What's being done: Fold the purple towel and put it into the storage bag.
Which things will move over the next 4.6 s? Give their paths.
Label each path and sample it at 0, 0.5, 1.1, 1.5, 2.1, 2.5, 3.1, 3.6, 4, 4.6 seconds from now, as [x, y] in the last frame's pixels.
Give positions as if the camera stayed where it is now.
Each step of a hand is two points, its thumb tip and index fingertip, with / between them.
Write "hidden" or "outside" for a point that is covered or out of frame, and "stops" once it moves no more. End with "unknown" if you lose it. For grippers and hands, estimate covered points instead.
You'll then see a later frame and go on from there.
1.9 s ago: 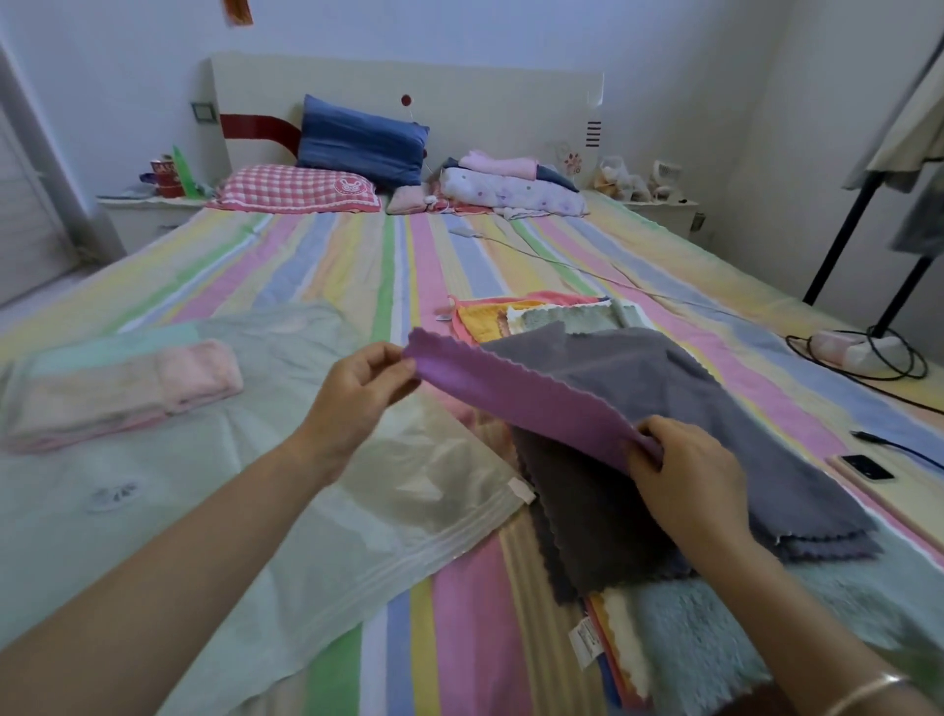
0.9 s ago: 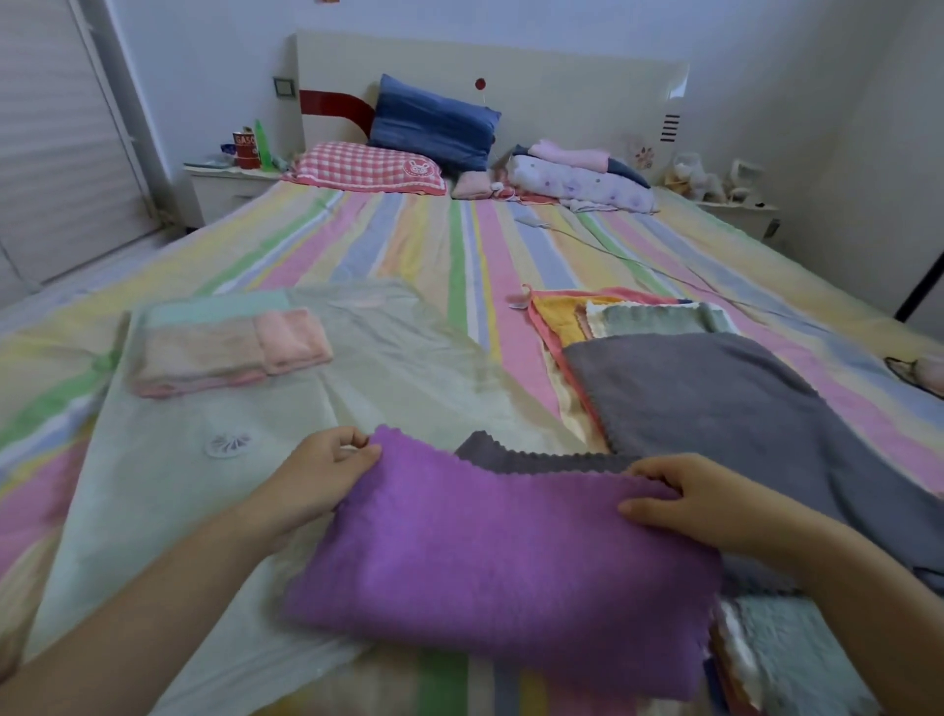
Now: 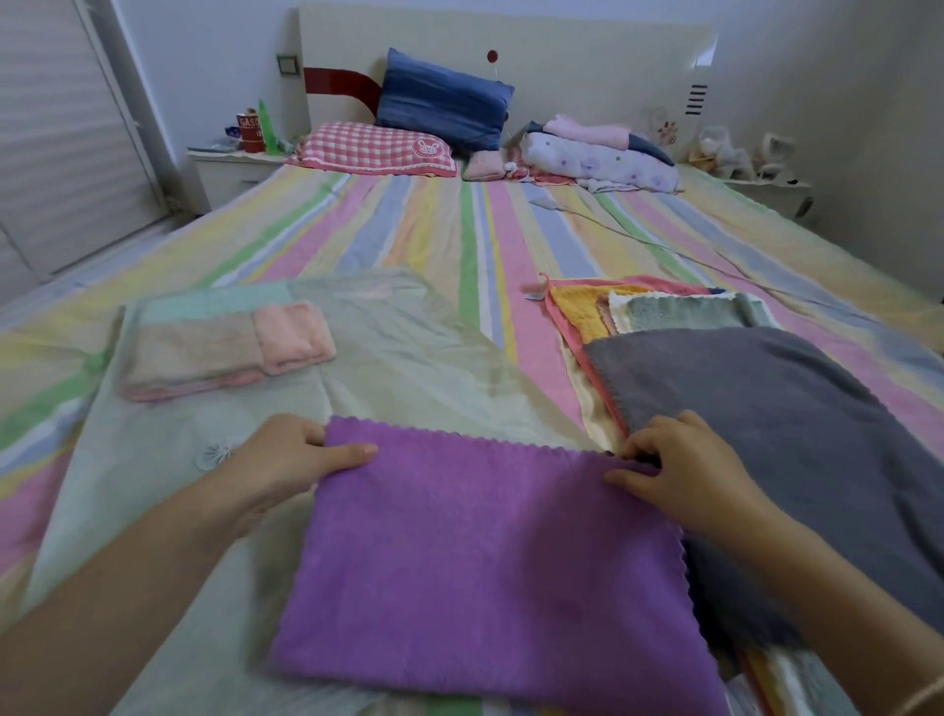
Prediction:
purple towel with grey backing: [494, 561] [391, 526] [403, 509] [403, 499] [424, 488] [411, 562] [389, 529] [404, 516] [409, 521] [430, 571]
left hand: [379, 451]/[362, 468] [278, 458]/[257, 475] [276, 422]/[248, 453] [280, 415]/[244, 431] [488, 553]/[467, 466] [340, 461]/[365, 485] [344, 490]/[341, 446] [392, 530]/[384, 492] [387, 535]/[390, 481] [410, 550]/[399, 548]
right hand: [599, 468]/[616, 471] [488, 431]/[512, 445] [508, 402]/[518, 421] [515, 403]/[528, 423] [527, 426]/[517, 442] [348, 475]/[376, 506] [406, 494]/[402, 450] [398, 547]/[418, 500] [402, 637]/[415, 570] [477, 498]/[479, 478]

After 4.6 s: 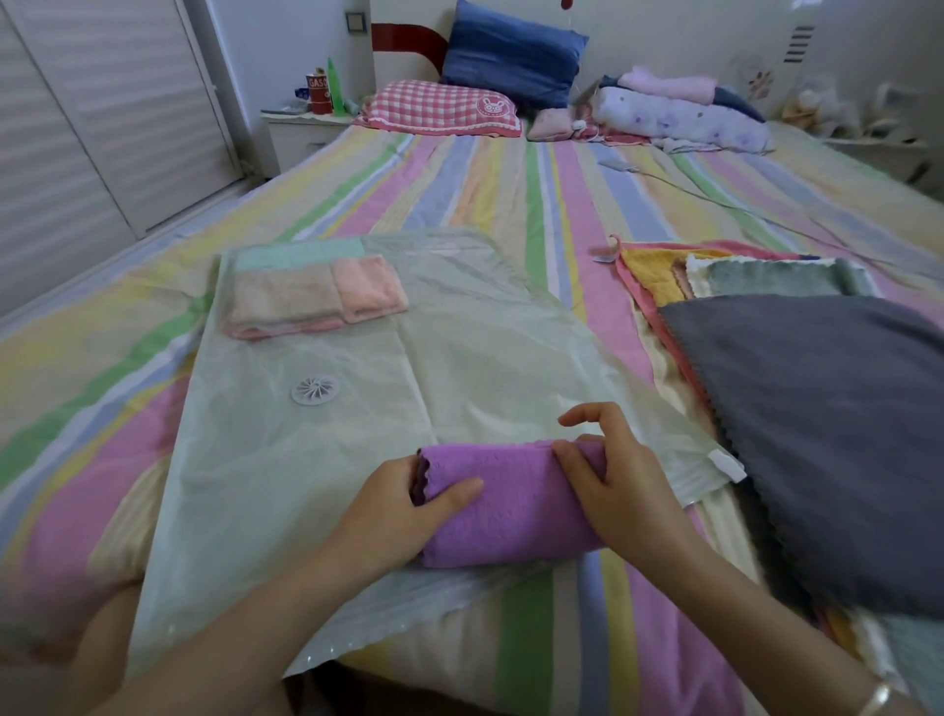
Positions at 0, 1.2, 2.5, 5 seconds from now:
purple towel with grey backing: [509, 502] [476, 492] [524, 518] hidden
clear plastic storage bag: [398, 413] [398, 413] [396, 421] [387, 301]
left hand: [494, 480]/[479, 479] [445, 537]/[467, 506] [444, 514]/[432, 528] [362, 274]/[370, 268]
right hand: [555, 441]/[558, 423] [493, 554]/[503, 482] [567, 596]/[569, 540] unknown

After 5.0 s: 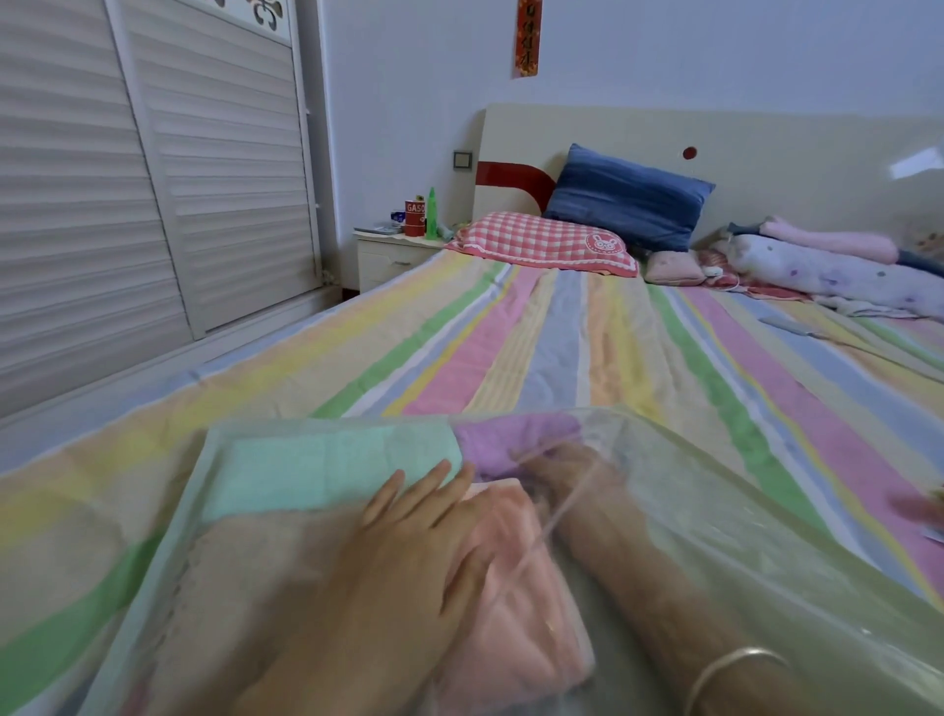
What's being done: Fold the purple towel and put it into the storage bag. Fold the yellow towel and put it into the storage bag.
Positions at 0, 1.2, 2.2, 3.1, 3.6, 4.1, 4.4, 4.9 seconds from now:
clear plastic storage bag: [516, 590] outside hidden hidden hidden hidden hidden hidden
left hand: [484, 551]/[492, 517] outside unknown

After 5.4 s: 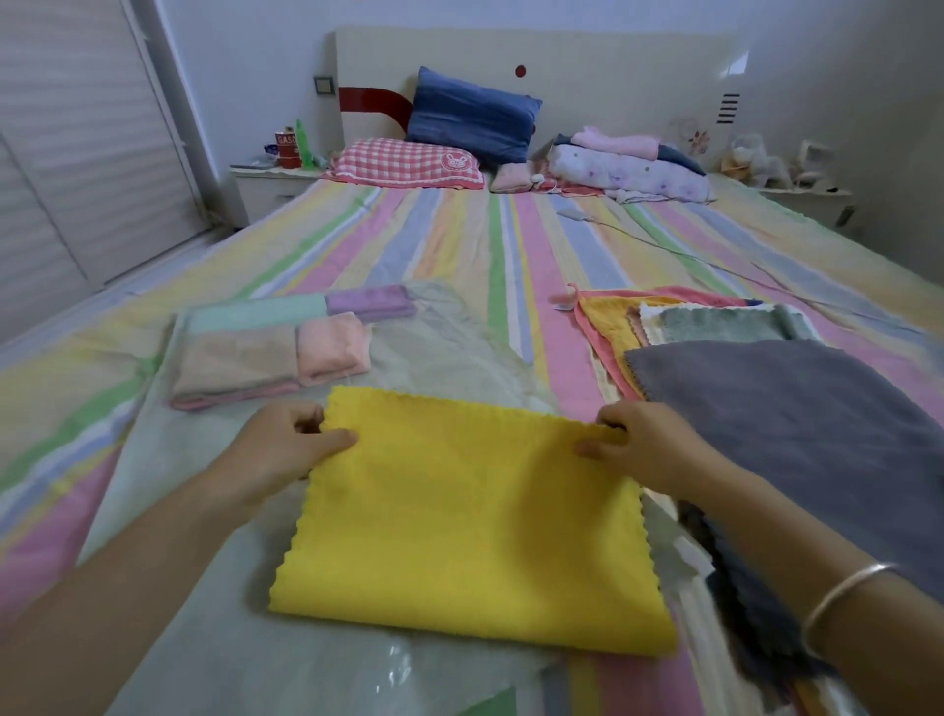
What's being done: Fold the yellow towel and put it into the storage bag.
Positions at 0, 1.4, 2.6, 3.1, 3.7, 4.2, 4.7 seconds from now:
yellow towel with grey backing: [475, 520] [424, 546] [434, 537] [407, 540] [340, 554] [324, 560] [336, 553]
left hand: [356, 433]/[340, 446] [285, 469]/[266, 496] [459, 574]/[453, 484] [469, 580]/[456, 493] [306, 498]/[294, 534] [270, 509]/[250, 445] [319, 540]/[307, 508]
right hand: [573, 442]/[605, 448] [504, 435]/[544, 455] [557, 516]/[607, 526] [507, 485]/[526, 450] [276, 552]/[292, 514] [342, 581]/[334, 523] [328, 689]/[326, 587]

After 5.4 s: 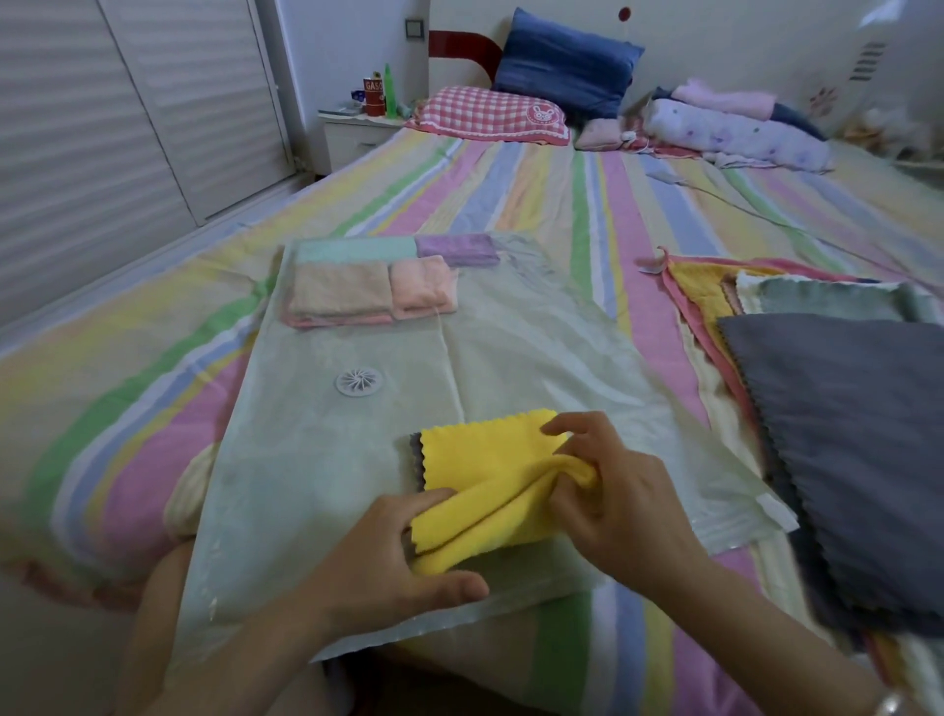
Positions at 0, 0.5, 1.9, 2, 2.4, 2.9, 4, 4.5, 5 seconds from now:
yellow towel with grey backing: [494, 484] [519, 479] [475, 488] [482, 492] [495, 502] [535, 514] [405, 289] [373, 244] [333, 225]
clear plastic storage bag: [450, 406] [450, 406] [450, 406] [450, 406] [453, 412] [450, 413] [445, 407] [438, 342] [429, 287]
left hand: [489, 581]/[495, 502] [468, 452]/[458, 470] [473, 547]/[459, 539] [479, 596]/[460, 572] [452, 639]/[444, 573] [443, 598]/[439, 586] [395, 301]/[420, 343] [301, 224]/[289, 224] [318, 230]/[302, 227]
right hand: [559, 482]/[545, 436] [561, 453]/[572, 416] [487, 548]/[487, 460] [490, 549]/[491, 463] [491, 551]/[500, 468] [527, 536]/[541, 479] [408, 333]/[425, 313] [397, 291]/[387, 261] [344, 251]/[345, 239]

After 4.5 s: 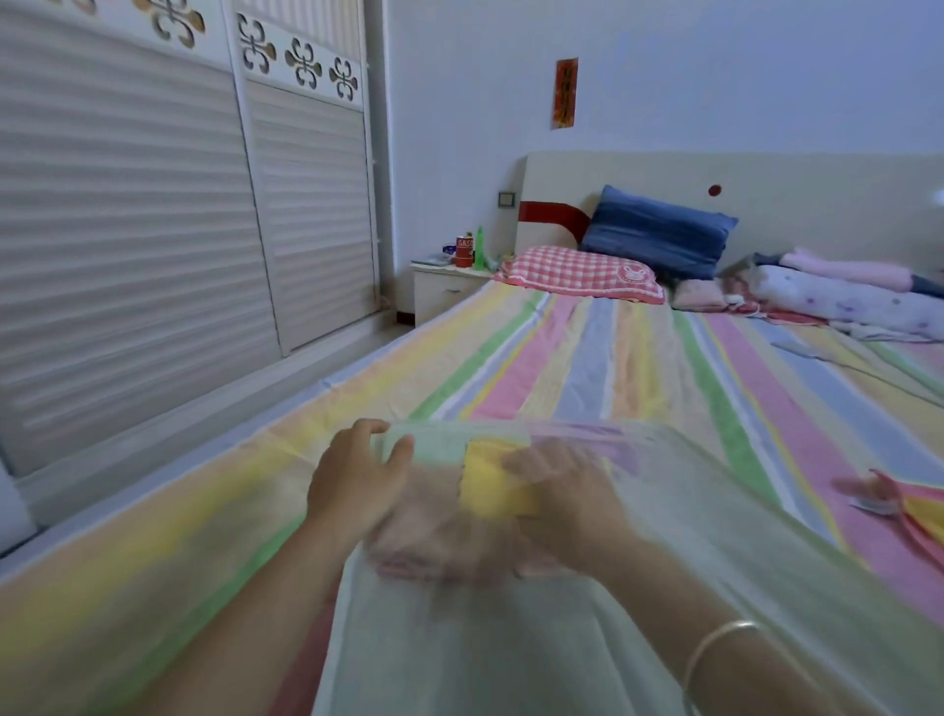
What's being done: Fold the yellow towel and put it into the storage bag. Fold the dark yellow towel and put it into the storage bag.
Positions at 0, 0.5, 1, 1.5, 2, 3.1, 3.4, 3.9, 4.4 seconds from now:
yellow towel with grey backing: [509, 478] [441, 420] [420, 422] [423, 430] [427, 429] [475, 456] stops
clear plastic storage bag: [568, 598] [553, 506] [532, 496] [530, 498] [545, 520] outside outside stops
left hand: [410, 434]/[392, 425] [426, 434]/[401, 414] [420, 448]/[394, 419] [428, 456]/[397, 427] [434, 468]/[397, 429] outside unknown
right hand: [524, 531]/[509, 479] [445, 445]/[446, 425] [427, 447]/[436, 439] [413, 467]/[390, 421] [410, 466]/[424, 414] unknown

